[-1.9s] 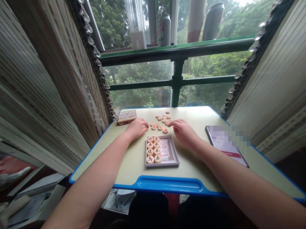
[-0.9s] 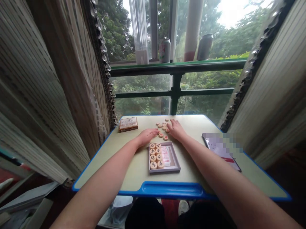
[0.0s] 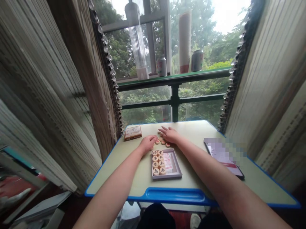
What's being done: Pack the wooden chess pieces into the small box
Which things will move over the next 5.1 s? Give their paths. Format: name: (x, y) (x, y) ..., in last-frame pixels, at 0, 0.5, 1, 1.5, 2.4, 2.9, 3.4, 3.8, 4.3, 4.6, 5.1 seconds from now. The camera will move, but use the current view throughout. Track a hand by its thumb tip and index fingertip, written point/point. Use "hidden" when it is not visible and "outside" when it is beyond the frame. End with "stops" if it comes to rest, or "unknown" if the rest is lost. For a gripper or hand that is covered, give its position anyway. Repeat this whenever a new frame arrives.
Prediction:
bunch of wooden chess pieces: (162, 141) (162, 143) (165, 145) stops
left hand: (158, 137)/(159, 138) (158, 139)/(160, 139) (160, 143)/(163, 142) (159, 142)/(160, 142) (158, 142)/(159, 142) (156, 140)/(157, 141) (158, 140)/(157, 140) (156, 141)/(159, 141) (159, 144)/(159, 141) stops

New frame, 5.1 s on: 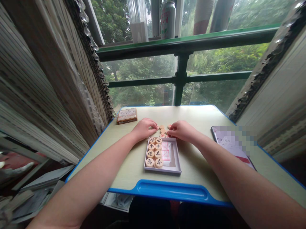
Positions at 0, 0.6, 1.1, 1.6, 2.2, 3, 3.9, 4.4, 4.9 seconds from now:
left hand: (157, 129)/(157, 129) (159, 129)/(162, 128) (159, 131)/(160, 129) (155, 129)/(160, 128) (157, 129)/(157, 127) (158, 132)/(156, 133) (159, 135)/(157, 136) (157, 132)/(157, 131) (144, 125)/(148, 124)
right hand: (167, 132)/(171, 134) (172, 129)/(169, 129) (175, 129)/(176, 128) (175, 126)/(174, 124) (184, 131)/(181, 127) (177, 129)/(177, 129) (181, 132)/(175, 129) (184, 125)/(178, 124) (177, 137)/(177, 132)

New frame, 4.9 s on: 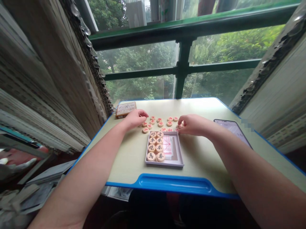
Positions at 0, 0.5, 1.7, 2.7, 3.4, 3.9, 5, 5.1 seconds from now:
small open box: (164, 149) (164, 149) (164, 149) (164, 149) (166, 150) (166, 151) (161, 157) (161, 157)
left hand: (145, 119)/(148, 118) (142, 132)/(151, 122) (150, 121)/(150, 122) (154, 122)/(152, 124) (157, 130)/(147, 134) (153, 132)/(150, 135) (142, 122)/(149, 120) (140, 121)/(148, 119)
right hand: (179, 131)/(178, 126) (178, 127)/(176, 121) (172, 128)/(169, 129) (169, 129)/(169, 128) (173, 128)/(173, 127) (172, 128)/(175, 130) (172, 128)/(171, 128) (175, 122)/(173, 124)

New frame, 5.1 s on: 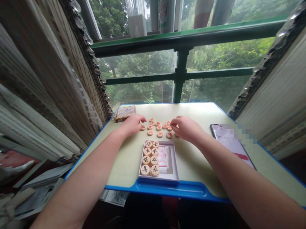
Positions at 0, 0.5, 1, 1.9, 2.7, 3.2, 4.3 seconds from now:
round wooden chess piece with red character: (169, 135) (169, 135) (169, 135) (169, 135) (165, 133) (166, 132) (167, 150)
left hand: (139, 124)/(146, 123) (141, 124)/(147, 124) (151, 122)/(154, 120) (147, 126)/(154, 125) (146, 124)/(152, 124) (155, 134)/(152, 138) (159, 138)/(148, 141)
right hand: (173, 126)/(171, 128) (183, 123)/(177, 120) (183, 124)/(178, 120) (171, 127)/(167, 127) (163, 131)/(167, 130) (165, 132)/(166, 129) (168, 153)/(172, 150)

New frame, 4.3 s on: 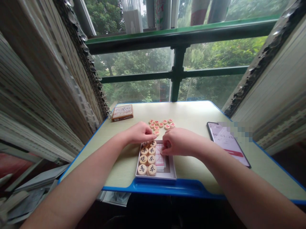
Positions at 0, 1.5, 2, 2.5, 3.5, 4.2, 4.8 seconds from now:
round wooden chess piece with red character: (167, 127) (167, 127) (167, 127) (167, 127) (168, 131) (167, 142) (167, 143)
right hand: (165, 152)/(169, 149) (169, 146)/(167, 145) (168, 147)/(165, 145) (169, 147)/(166, 146) (167, 134)/(168, 131) (167, 145)/(168, 141) (167, 146)/(168, 142)

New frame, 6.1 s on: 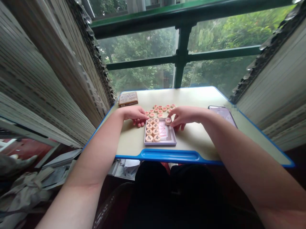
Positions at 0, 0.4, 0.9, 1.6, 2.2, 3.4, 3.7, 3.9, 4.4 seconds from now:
round wooden chess piece with red character: hidden (166, 109) (167, 112) (163, 130) (167, 130) (168, 126) (168, 126) (168, 125) (167, 123)
right hand: (166, 128)/(166, 121) (167, 110)/(164, 109) (166, 113)/(164, 111) (167, 133)/(163, 133) (169, 132)/(168, 131) (168, 127)/(170, 125) stops

